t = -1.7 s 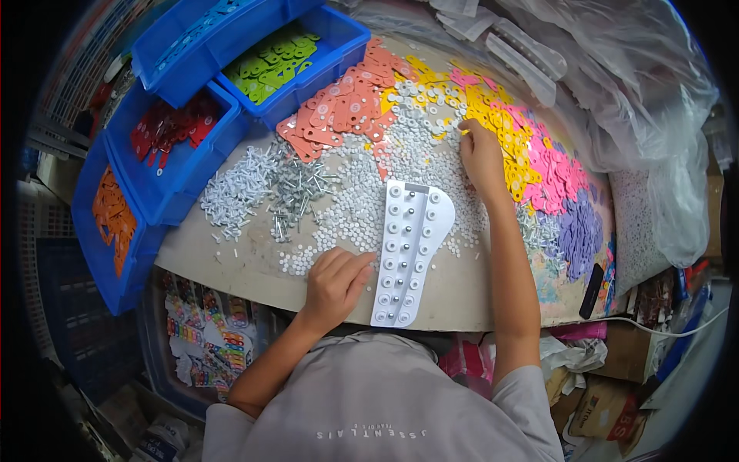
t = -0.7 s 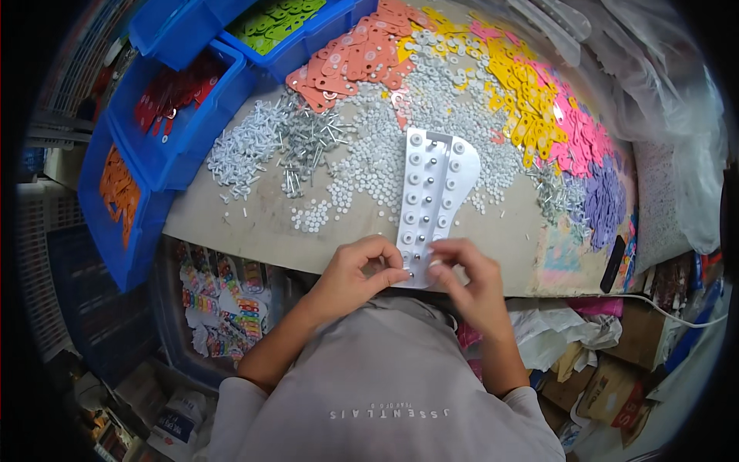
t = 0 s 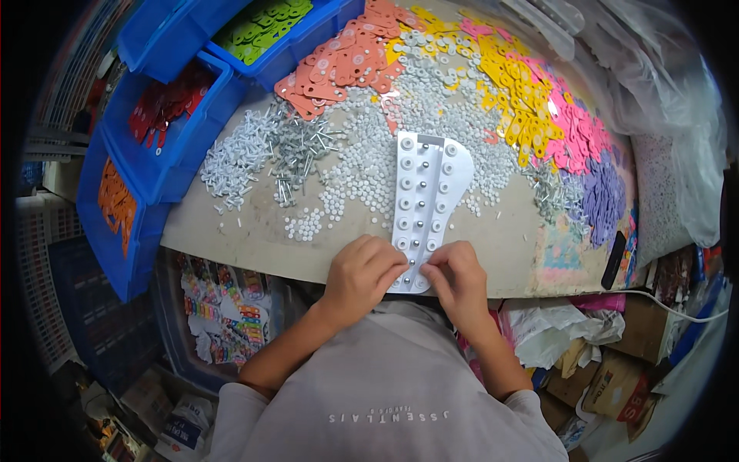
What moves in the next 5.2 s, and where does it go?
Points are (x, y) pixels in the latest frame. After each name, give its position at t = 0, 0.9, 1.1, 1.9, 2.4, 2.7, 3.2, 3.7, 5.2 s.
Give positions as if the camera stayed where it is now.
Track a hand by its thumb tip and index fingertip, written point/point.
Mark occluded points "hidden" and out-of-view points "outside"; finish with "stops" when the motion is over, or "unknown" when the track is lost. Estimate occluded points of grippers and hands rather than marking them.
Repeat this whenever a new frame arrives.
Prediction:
white xylophone base: (426, 210) (426, 210) (426, 210) (426, 210) (426, 210) (426, 210) (425, 212) (427, 210) (423, 231)
small white washer: hidden hidden hidden hidden (403, 271) (389, 279) (401, 280) hidden hidden
small white washer: hidden hidden hidden hidden hidden (443, 273) (421, 284) hidden hidden
left hand: (401, 266)/(399, 260) (379, 245)/(379, 235) (376, 243)/(378, 233) (376, 241)/(378, 231) (402, 282)/(392, 270) (388, 285)/(382, 282) (397, 284)/(392, 280) (399, 283)/(393, 276) (381, 250)/(378, 235)
right hand: (427, 268)/(434, 262) (492, 163)/(495, 161) (475, 101)/(474, 95) (457, 96)/(455, 89) (412, 276)/(409, 265) (440, 279)/(446, 271) (424, 284)/(432, 282) (424, 286)/(427, 281) (224, 101)/(226, 86)

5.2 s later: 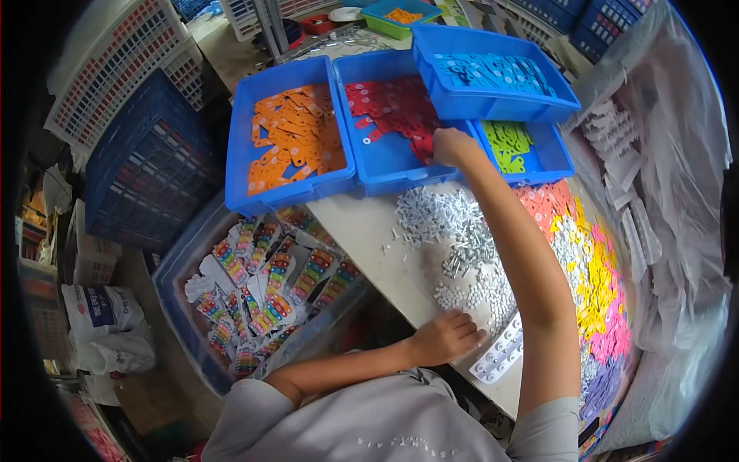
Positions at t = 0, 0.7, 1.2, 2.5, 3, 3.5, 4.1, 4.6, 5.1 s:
white xylophone base: (502, 350) (502, 350) (502, 350) (502, 350) (503, 337) (506, 335) (506, 337) (514, 335) (516, 337)
red xylophone bar: hidden hidden (452, 142) (525, 304) (528, 308) (530, 310) (531, 311) (533, 308) (538, 309)
orange xylophone bar: hidden hidden hidden (536, 282) (539, 299) stops
left hand: (472, 343)/(480, 332) (301, 162)/(294, 157) (309, 166)/(297, 164) (524, 277)/(520, 278) (529, 293)/(530, 288) (533, 294)/(536, 288) (537, 296)/(545, 282) (465, 73)/(472, 64) (447, 95)/(443, 92)
right hand: (431, 158)/(438, 148) (417, 145)/(428, 152) (464, 126)/(460, 126) (531, 308)/(540, 302) (526, 309)/(555, 300) (527, 309)/(557, 301) (527, 308)/(560, 301) (536, 307)/(559, 298) (522, 167)/(527, 157)

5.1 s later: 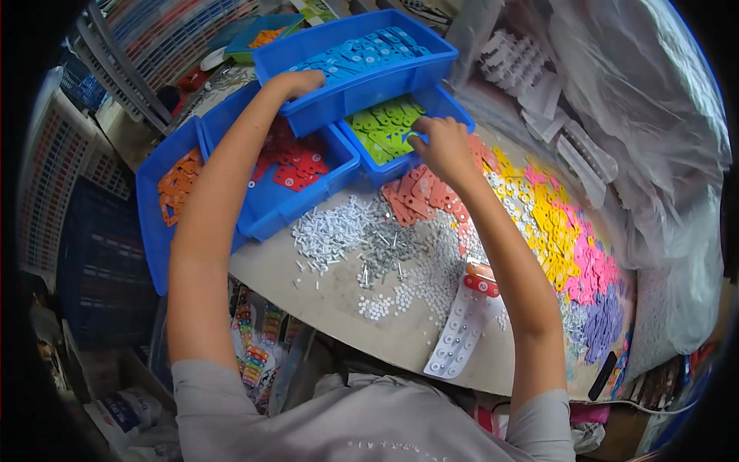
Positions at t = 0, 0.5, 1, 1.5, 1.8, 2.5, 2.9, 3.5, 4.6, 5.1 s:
green xylophone bar: hidden hidden (437, 112) (525, 253) (523, 310) (489, 316) (474, 312) stops
blue xylophone bar: hidden hidden hidden (347, 68) (465, 261) (460, 281) (476, 297) stops
salmon xylophone bar: hidden hidden hidden hidden hidden hidden hidden hidden (458, 249) (469, 321)
left hand: (318, 101)/(316, 99) (319, 103)/(315, 102) (315, 54)/(319, 53) (331, 65)/(340, 68) (433, 245)/(435, 246) (435, 278)/(433, 275) (449, 292)/(444, 287) (462, 293)/(459, 286) (436, 237)/(436, 236) (452, 313)/(446, 310)
right hand: (414, 143)/(416, 129) (407, 152)/(407, 141) (437, 110)/(435, 111) (511, 260)/(515, 261) (507, 316)/(521, 321) (488, 318)/(491, 314) (467, 314)/(481, 303) (466, 313)/(493, 299) (541, 266)/(550, 270) (532, 295)/(531, 295)

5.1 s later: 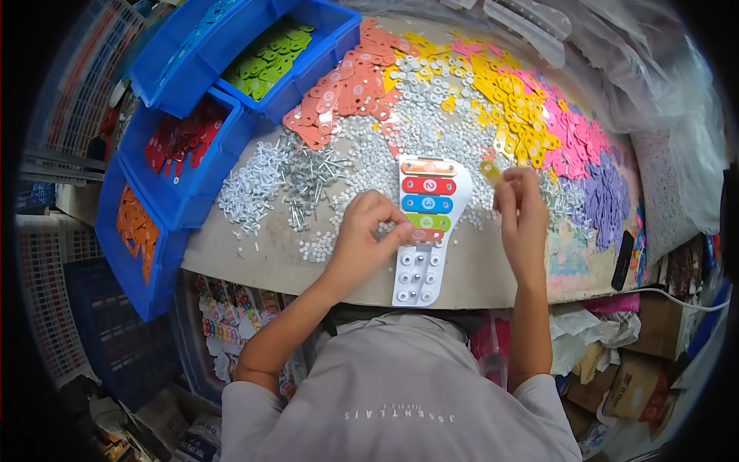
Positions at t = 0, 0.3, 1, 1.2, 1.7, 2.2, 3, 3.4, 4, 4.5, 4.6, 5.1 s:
yellow xylophone bar: (493, 176) (452, 256) (418, 259) (419, 260) (423, 254) stops
pink xylophone bar: hidden hidden hidden hidden hidden hidden (486, 127) (415, 288) (420, 274) stops
left hand: (407, 229)/(400, 227) (416, 240)/(407, 238) (399, 261)/(385, 224) (400, 271)/(386, 233) (410, 309)/(401, 264) (413, 304)/(403, 264) (415, 307)/(399, 255) (414, 295)/(409, 293) (404, 268)/(393, 247) (389, 273)/(377, 254) (379, 273)/(371, 257) (381, 268)/(376, 253)
right hand: (502, 184)/(501, 184) (468, 256)/(463, 249) (434, 258)/(449, 253) (457, 243)/(468, 241) (528, 127)/(529, 121) (469, 52)/(468, 47) (496, 135)/(487, 127) (424, 299)/(428, 287) (433, 273)/(440, 274) (503, 245)/(504, 248) (557, 232)/(558, 232) (604, 240)/(606, 242)

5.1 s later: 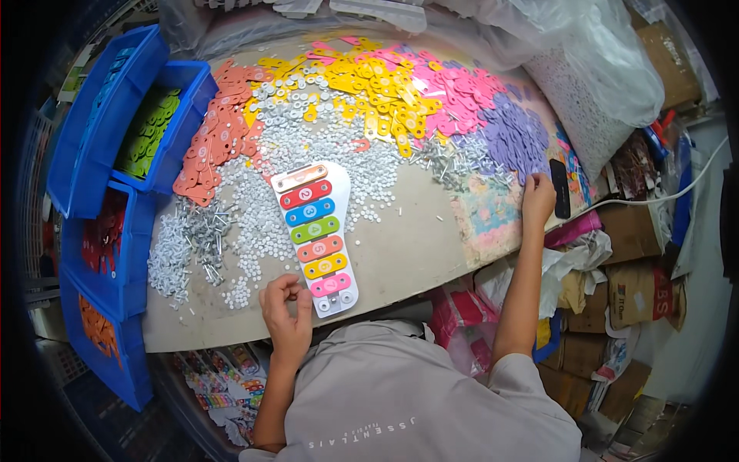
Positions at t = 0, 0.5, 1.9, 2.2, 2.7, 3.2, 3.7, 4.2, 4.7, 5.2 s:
small white pin: hidden hidden hidden hidden hidden hidden (229, 282) (274, 191) (283, 181) (283, 183)
small white pin: hidden hidden hidden hidden hidden hidden hidden (335, 171) (322, 170) (319, 172)
left hand: (303, 292)/(293, 280) (304, 292)/(295, 279) (327, 303)/(305, 281) (332, 300)/(311, 280) (198, 288)/(191, 289) (176, 292)/(175, 291) (222, 283)/(225, 282) (271, 196)/(280, 194) (286, 179)/(289, 180) (300, 174)/(291, 193)
right hand: (530, 177)/(534, 178) (547, 173)/(549, 176) (352, 295)/(362, 290) (367, 289)/(378, 281) (384, 265)/(390, 272) (456, 194)/(459, 190) (468, 176)/(470, 178) (347, 167)/(354, 171) (334, 164)/(341, 169) (326, 163)/(342, 170)

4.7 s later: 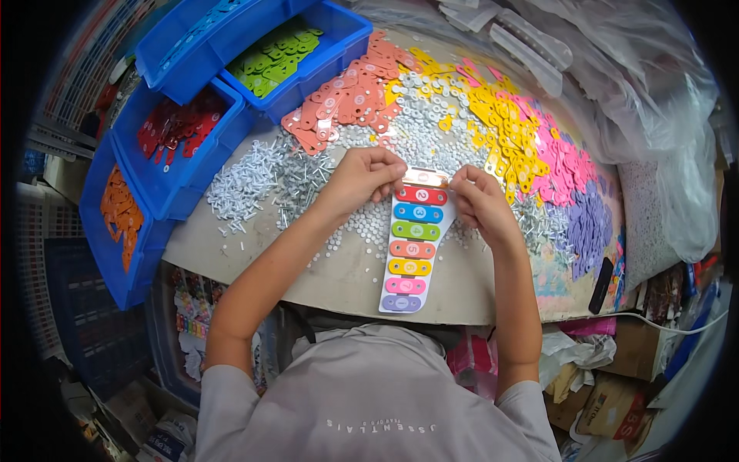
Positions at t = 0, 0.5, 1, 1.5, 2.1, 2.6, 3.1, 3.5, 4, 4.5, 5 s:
small white pin: hidden hidden hidden hidden hidden (391, 194) (406, 189) hidden hidden hidden (404, 192)
small white pin: hidden hidden hidden hidden hidden hidden (460, 207) (444, 198) stops
left hand: (405, 170)/(405, 172) (416, 172)/(397, 184) (414, 172)/(404, 176) (292, 151)/(288, 148) (292, 146)/(293, 146) (386, 198)/(392, 195) (404, 190)/(407, 191) (404, 193)/(395, 171) (417, 191)/(403, 178) (417, 192)/(404, 178) (285, 150)/(281, 148)
right hand: (452, 180)/(456, 186) (443, 174)/(451, 187) (444, 177)/(454, 187) (542, 228)/(546, 229) (542, 242)/(543, 241) (543, 249)/(545, 244) (468, 213)/(481, 203) (448, 203)/(460, 191) (447, 194)/(453, 189) (443, 195)/(453, 192) (540, 235)/(545, 237)

